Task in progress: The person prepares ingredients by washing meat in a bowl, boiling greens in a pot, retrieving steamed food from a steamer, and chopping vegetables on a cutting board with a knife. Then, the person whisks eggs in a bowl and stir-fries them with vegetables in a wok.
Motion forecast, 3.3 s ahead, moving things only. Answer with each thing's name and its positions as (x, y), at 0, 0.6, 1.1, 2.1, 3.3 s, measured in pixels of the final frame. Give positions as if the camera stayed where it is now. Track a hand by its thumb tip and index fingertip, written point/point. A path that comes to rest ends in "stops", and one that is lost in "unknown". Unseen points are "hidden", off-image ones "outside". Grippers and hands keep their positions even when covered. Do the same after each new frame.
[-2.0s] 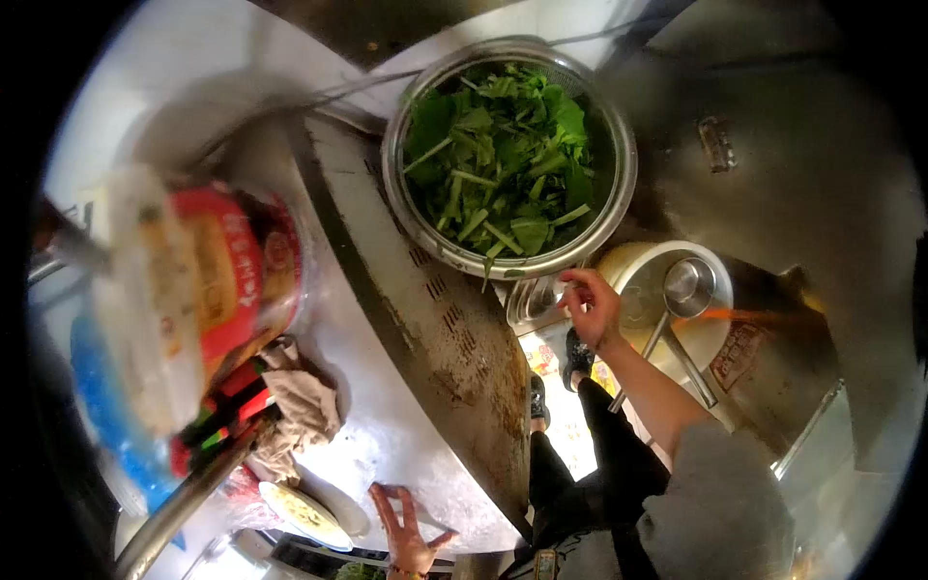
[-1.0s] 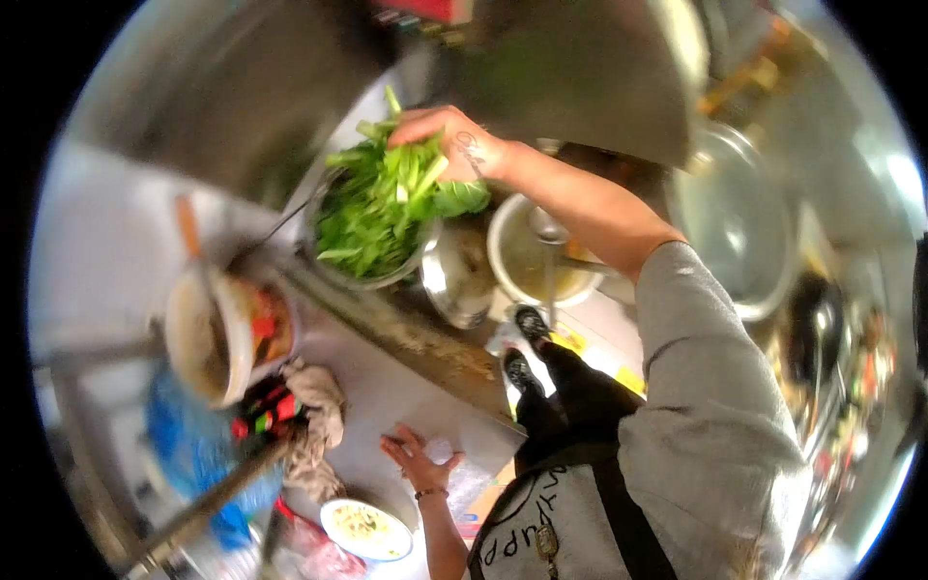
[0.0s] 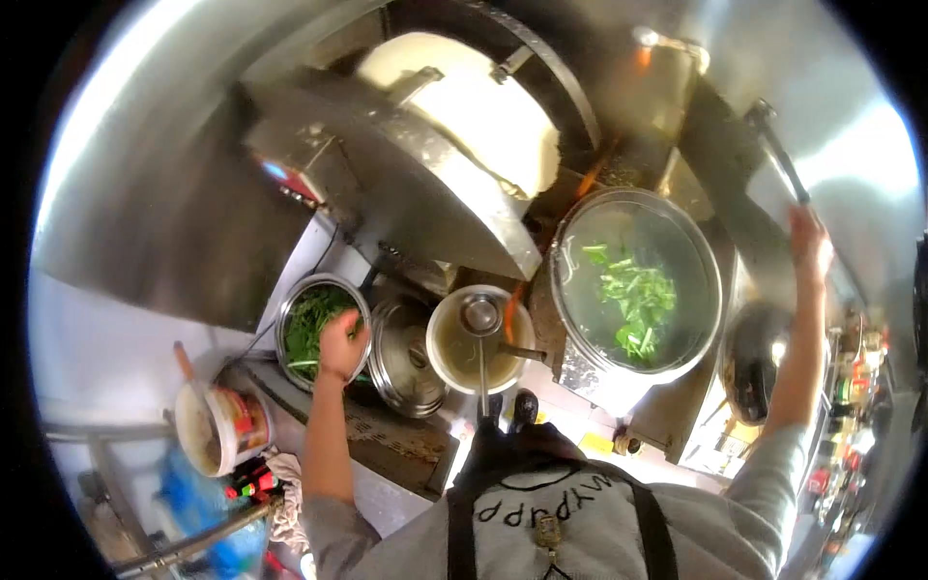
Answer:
metal ladle with orange wooden handle: (773, 399) (773, 399) (773, 399) (773, 399) (798, 428)
black wok with orange handle: (758, 360) (758, 360) (758, 360) (758, 360) (801, 366)
left hand: (367, 327)/(357, 311) (304, 211)/(277, 198) (445, 397)/(442, 386) (724, 482)/(720, 479) (791, 483)/(792, 479)
right hand: (795, 210)/(799, 211) (711, 359)/(717, 323) (680, 524)/(683, 508) (776, 475)/(763, 468) (806, 509)/(802, 505)

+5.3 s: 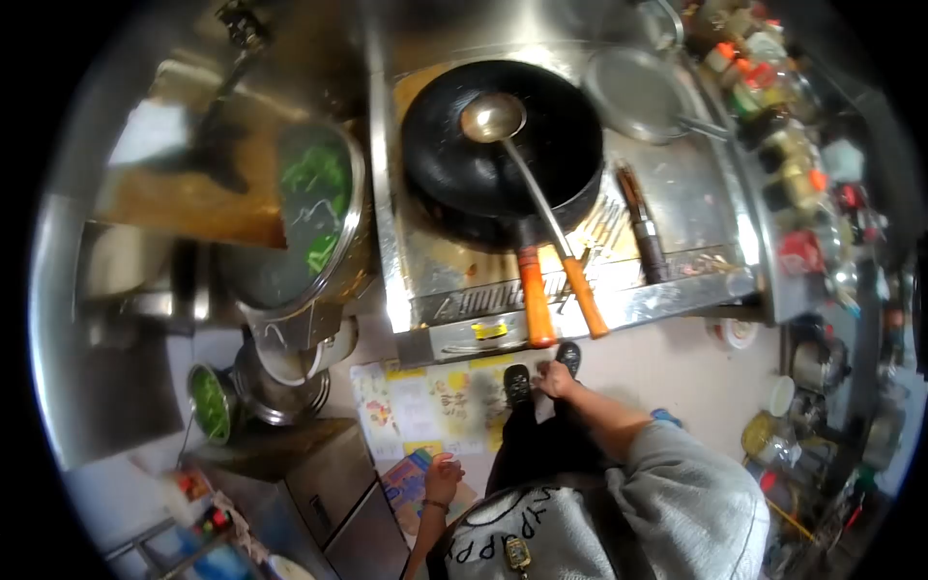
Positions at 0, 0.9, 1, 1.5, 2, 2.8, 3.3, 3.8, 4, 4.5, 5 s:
left hand: (456, 462)/(451, 456) (539, 494)/(530, 495) (547, 508)/(541, 509) (513, 572)/(509, 572) outside outside outside outside outside outside outside
right hand: (533, 379)/(537, 372) (346, 48)/(337, 56) (350, 135)/(332, 142) outside outside outside outside unknown

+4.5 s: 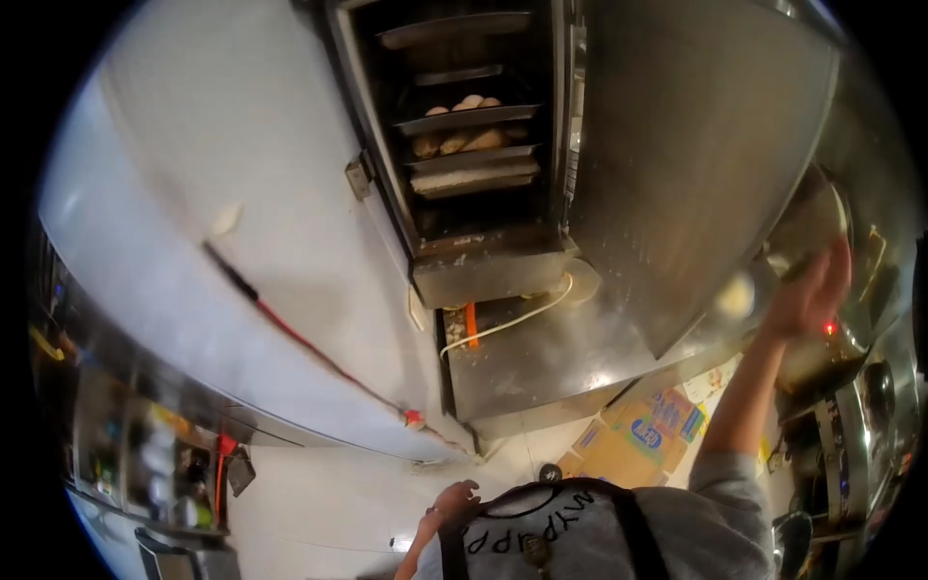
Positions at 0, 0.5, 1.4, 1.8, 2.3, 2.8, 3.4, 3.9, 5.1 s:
metal tray of corn and potatoes: (467, 146) (467, 146) (463, 146) (450, 129) (465, 151) (436, 161) (436, 161) (436, 161) (501, 159)
small yellow potato piece: hidden hidden (415, 127) (415, 127) (415, 127) (415, 127) (469, 253) (505, 339) (541, 358)
left hand: (471, 499)/(474, 486) (472, 494)/(471, 484) (456, 447)/(455, 441) (462, 457)/(461, 452) (473, 460)/(472, 455) (475, 455)/(478, 448) (475, 476)/(475, 470) (492, 331)/(509, 325) (499, 172)/(483, 137)
right hand: (828, 255)/(842, 241) (543, 214)/(539, 205) (515, 162)/(517, 142) (508, 167)/(504, 134) (528, 169)/(522, 149) (430, 167)/(418, 160) (405, 158)/(398, 157) (508, 344)/(508, 339) (847, 188)/(811, 148)

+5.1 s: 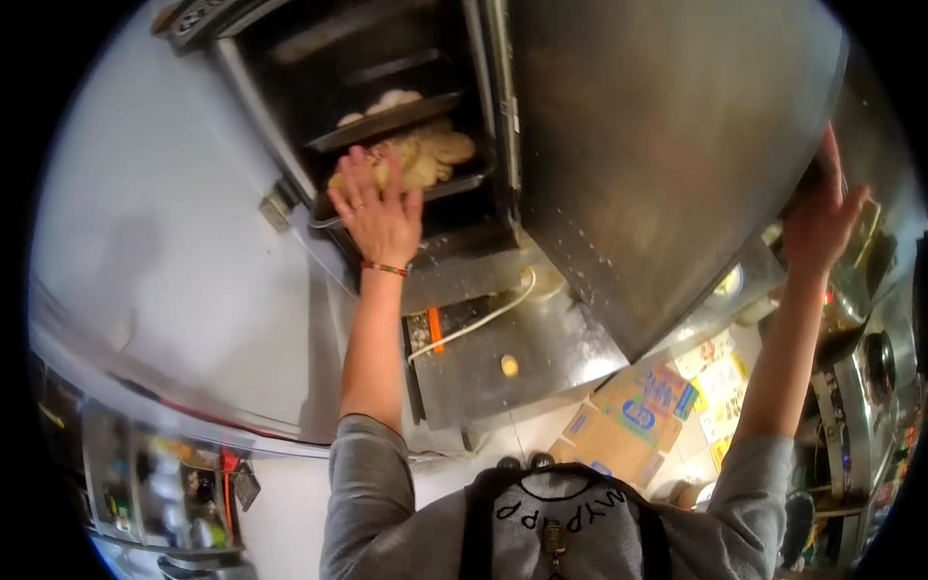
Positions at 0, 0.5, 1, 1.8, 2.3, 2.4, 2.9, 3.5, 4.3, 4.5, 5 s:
steel steamer door: (667, 159) (380, 107) (370, 234) hidden hidden hidden hidden hidden hidden hidden hidden
small yellow potato piece: (509, 365) (509, 365) (509, 365) (659, 509) (727, 569) outside hidden hidden hidden hidden outside
left hand: (413, 185)/(385, 148) (354, 554)/(292, 536) (488, 420)/(481, 403) (574, 388)/(575, 373) outside/(727, 578) outside outside outside outside outside outside
right hand: (871, 187)/(818, 123) (227, 271)/(186, 277) (351, 175)/(356, 151) outside outside outside outside outside outside outside outside

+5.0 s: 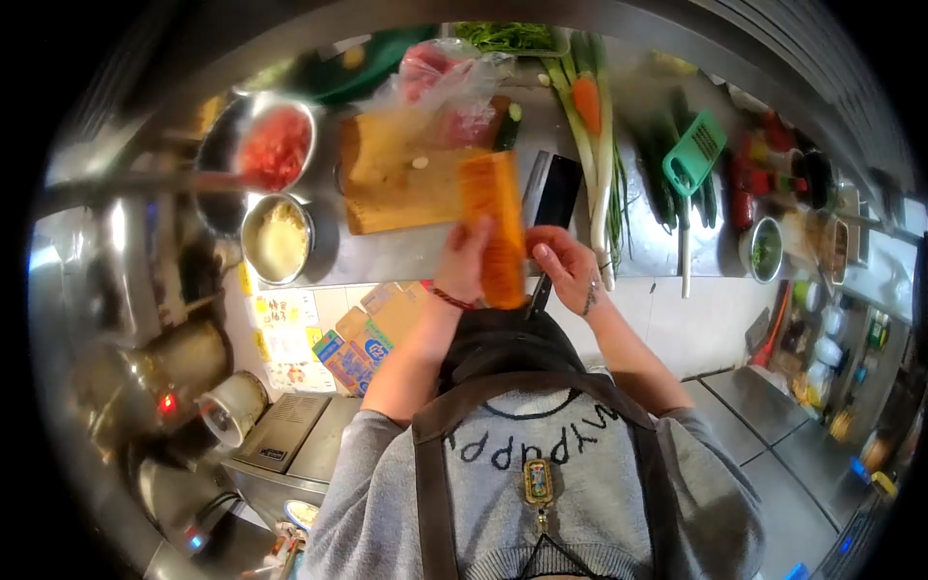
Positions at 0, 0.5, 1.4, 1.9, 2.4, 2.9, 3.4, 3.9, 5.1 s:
cleaver with black handle: (551, 203) (548, 230) (416, 187) (402, 179) (392, 177) (395, 178) (555, 203) (549, 213) (549, 213)
large cut carrot: (493, 228) (384, 200) (376, 236) (376, 237) (374, 241) (376, 241) (388, 210) (380, 221) (334, 185)
left hand: (477, 220)/(486, 211) (384, 222)/(377, 188) (386, 218)/(384, 189) (386, 219)/(382, 193) (386, 219)/(381, 195) (387, 219)/(380, 195) (389, 235)/(380, 200) (386, 235)/(368, 190) (343, 181)/(311, 155)
right hand: (551, 243)/(562, 224) (539, 285)/(548, 276) (455, 220)/(459, 214) (437, 212)/(440, 201) (432, 211)/(435, 200) (429, 210)/(440, 202) (544, 247)/(565, 243) (394, 183)/(402, 178) (447, 146)/(451, 138)

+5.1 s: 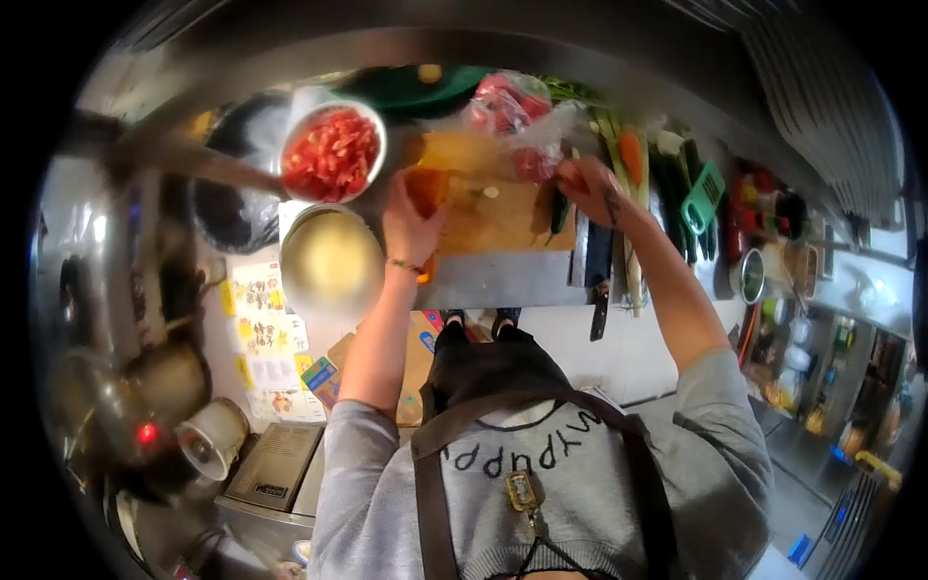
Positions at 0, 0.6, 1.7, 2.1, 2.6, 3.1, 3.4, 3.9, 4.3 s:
left hand: (444, 203)/(410, 168) (421, 377)/(402, 356) (203, 418)/(205, 418) (162, 375)/(167, 374) (128, 303)/(131, 303) (115, 238)/(118, 239) (123, 239)/(126, 240) (137, 256)/(138, 257) (147, 287)/(150, 288)
right hand: (556, 187)/(557, 180) (466, 46)/(465, 36) (59, 294)/(62, 287) (51, 293)/(53, 296) unknown

